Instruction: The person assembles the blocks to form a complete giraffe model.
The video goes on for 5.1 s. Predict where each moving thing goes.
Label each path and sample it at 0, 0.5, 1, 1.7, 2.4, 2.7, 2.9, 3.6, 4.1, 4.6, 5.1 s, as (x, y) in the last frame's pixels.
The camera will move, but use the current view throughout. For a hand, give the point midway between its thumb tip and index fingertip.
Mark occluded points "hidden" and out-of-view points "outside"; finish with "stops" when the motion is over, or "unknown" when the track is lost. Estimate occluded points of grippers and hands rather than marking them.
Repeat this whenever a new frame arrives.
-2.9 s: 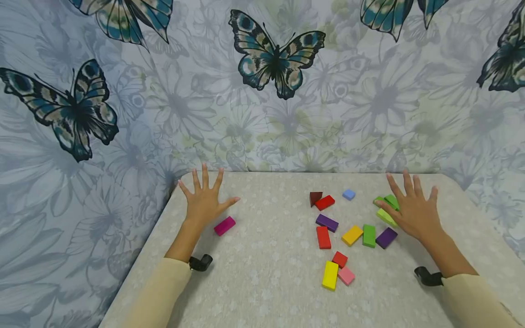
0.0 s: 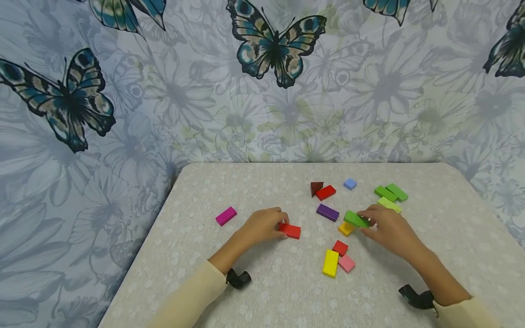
red rectangular block: (290, 231) (274, 231) stops
green rectangular block: (356, 220) (330, 232) (306, 242) (300, 245) (285, 245) (278, 243) stops
left hand: (280, 232) (265, 232) (267, 226) (265, 224) (265, 226) stops
right hand: (351, 223) (325, 234) (300, 244) (299, 245) (285, 248) (278, 247) (276, 247) (274, 246) (294, 231) (332, 225) (348, 225)

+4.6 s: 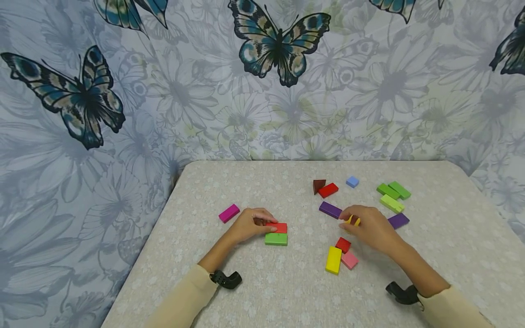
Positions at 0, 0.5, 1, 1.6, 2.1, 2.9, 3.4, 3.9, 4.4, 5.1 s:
orange rectangular block: (354, 220) (354, 220) (350, 228) (348, 225) (327, 227) (303, 231) (298, 230) stops
right hand: (334, 224) (350, 223) (347, 226) (346, 225) (326, 227) (301, 233) (296, 233) (295, 234) (304, 232) (323, 259)

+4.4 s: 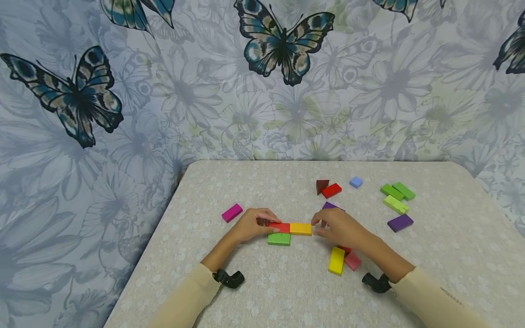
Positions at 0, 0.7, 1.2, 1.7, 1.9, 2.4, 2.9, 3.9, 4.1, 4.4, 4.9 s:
yellow rectangular block: (336, 261) (337, 262) (334, 263) (321, 252) (317, 248) (310, 243) (310, 244) (302, 239) stops
right hand: (307, 231) (326, 258) (327, 261) (321, 254) (317, 251) (309, 247) (310, 246) (300, 242) (300, 242) (299, 242) (296, 238)

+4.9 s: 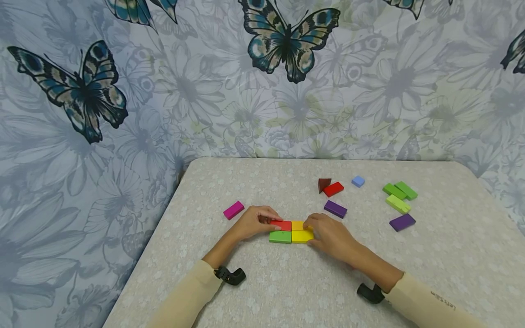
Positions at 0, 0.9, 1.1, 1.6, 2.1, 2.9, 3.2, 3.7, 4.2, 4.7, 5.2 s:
purple rectangular block: (336, 209) (336, 209) (336, 209) (335, 209) (333, 212) (331, 216) (326, 216) (309, 227) (289, 250) (286, 260) (282, 258)
right hand: (298, 236) (317, 214) (323, 211) (331, 210) (326, 213) (324, 217) (318, 218) (301, 231) (281, 254) (279, 264) (278, 266)

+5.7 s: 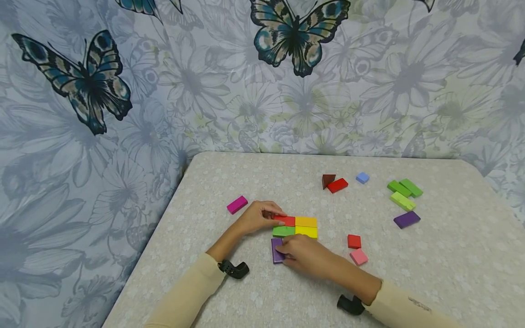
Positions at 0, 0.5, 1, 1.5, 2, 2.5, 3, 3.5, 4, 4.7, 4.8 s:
purple rectangular block: (407, 220) (407, 220) (407, 220) (407, 220) (407, 220) (407, 220) (410, 220) (409, 220) (403, 215) (374, 216) (369, 217)
right hand: (272, 257) (270, 256) (272, 252) (319, 217) (374, 197) (400, 204) (406, 219) (403, 225) (397, 221) (366, 219) (361, 221)

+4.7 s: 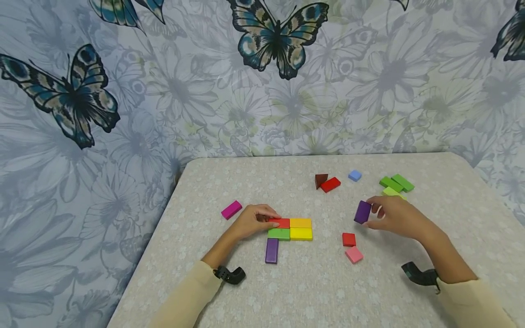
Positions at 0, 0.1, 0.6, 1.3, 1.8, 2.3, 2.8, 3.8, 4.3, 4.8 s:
purple rectangular block: (363, 212) (358, 214) (329, 232) (316, 255) (313, 255) (308, 252) stops
right hand: (358, 216) (353, 218) (326, 235) (311, 257) (308, 262) (302, 258) (300, 257) (300, 258) (311, 238) (341, 235)

